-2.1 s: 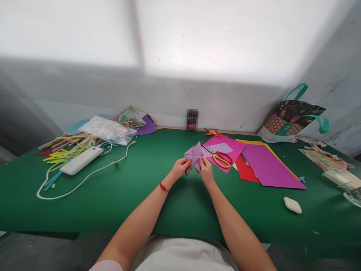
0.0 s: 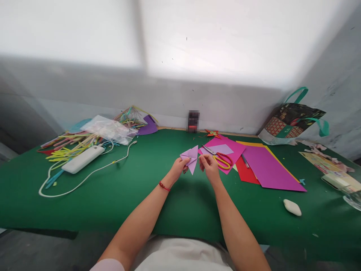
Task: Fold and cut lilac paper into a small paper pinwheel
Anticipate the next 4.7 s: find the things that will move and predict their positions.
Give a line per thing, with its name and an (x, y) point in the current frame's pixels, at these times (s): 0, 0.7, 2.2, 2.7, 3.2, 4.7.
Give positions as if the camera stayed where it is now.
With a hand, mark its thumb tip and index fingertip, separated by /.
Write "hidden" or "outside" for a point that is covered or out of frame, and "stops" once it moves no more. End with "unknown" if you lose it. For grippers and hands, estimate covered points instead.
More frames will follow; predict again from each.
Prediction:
left hand: (192, 158)/(187, 165) (195, 163)/(192, 170) (195, 160)/(193, 154) (193, 158)/(191, 154) (194, 159)/(191, 156) (195, 160)/(194, 172)
right hand: (200, 157)/(198, 161) (194, 165)/(199, 164) (195, 160)/(201, 159) (194, 160)/(199, 160) (196, 159)/(200, 159) (195, 158)/(198, 172)

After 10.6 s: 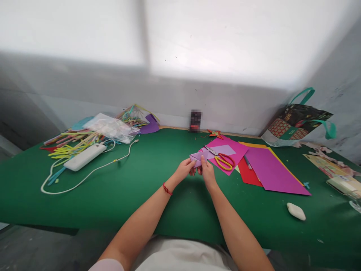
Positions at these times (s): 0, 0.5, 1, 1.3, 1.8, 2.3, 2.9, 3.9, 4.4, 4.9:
left hand: (198, 160)/(195, 167) (195, 161)/(196, 163) (191, 155)/(191, 160) (190, 154)/(189, 159) (188, 154)/(189, 159) (191, 155)/(190, 161) (191, 155)/(191, 160) (189, 152)/(191, 156) (195, 158)/(194, 158) (194, 157)/(193, 160)
right hand: (200, 155)/(199, 169) (195, 160)/(195, 160) (193, 162)/(195, 164) (193, 162)/(194, 164) (194, 161)/(196, 165) (194, 162)/(196, 165) (194, 163)/(195, 167) (194, 161)/(200, 156) (197, 159)/(201, 157) (196, 159)/(200, 157)

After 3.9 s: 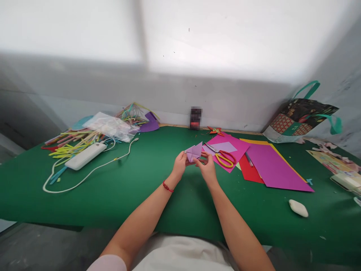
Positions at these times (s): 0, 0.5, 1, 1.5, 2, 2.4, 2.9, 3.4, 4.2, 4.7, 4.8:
folded lilac paper: (194, 152) (195, 153) (195, 154) (198, 154) (198, 155) (198, 154) (199, 155) (198, 159) (198, 158) (198, 155) (198, 155)
left hand: (188, 150)/(191, 154) (194, 155)/(193, 156) (194, 155)/(193, 157) (197, 157)/(194, 159) (197, 157)/(195, 162) (198, 157)/(193, 161) (196, 158)/(196, 164) (195, 159)/(195, 165) (197, 159)/(195, 162) stops
right hand: (193, 158)/(200, 154) (196, 156)/(200, 154) (196, 157)/(199, 154) (196, 157)/(201, 158) (198, 157)/(201, 167) (198, 157)/(202, 166) (202, 157)/(199, 167) (199, 162)/(196, 165) (197, 161)/(198, 165) (197, 159)/(201, 164) (197, 159)/(201, 165)

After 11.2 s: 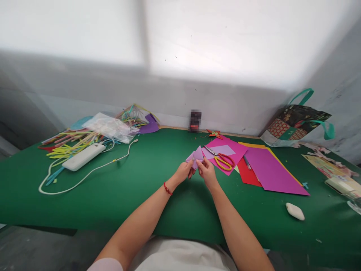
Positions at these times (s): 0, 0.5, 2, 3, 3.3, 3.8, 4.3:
left hand: (195, 157)/(194, 174) (197, 159)/(194, 173) (200, 162)/(196, 171) (202, 165)/(197, 175) (201, 162)/(196, 172) (186, 148)/(192, 162) (196, 159)/(193, 159)
right hand: (197, 160)/(201, 166) (200, 157)/(199, 168) (198, 157)/(200, 172) (200, 156)/(203, 168) (200, 156)/(201, 168) (202, 165)/(197, 155) (198, 166)/(194, 158)

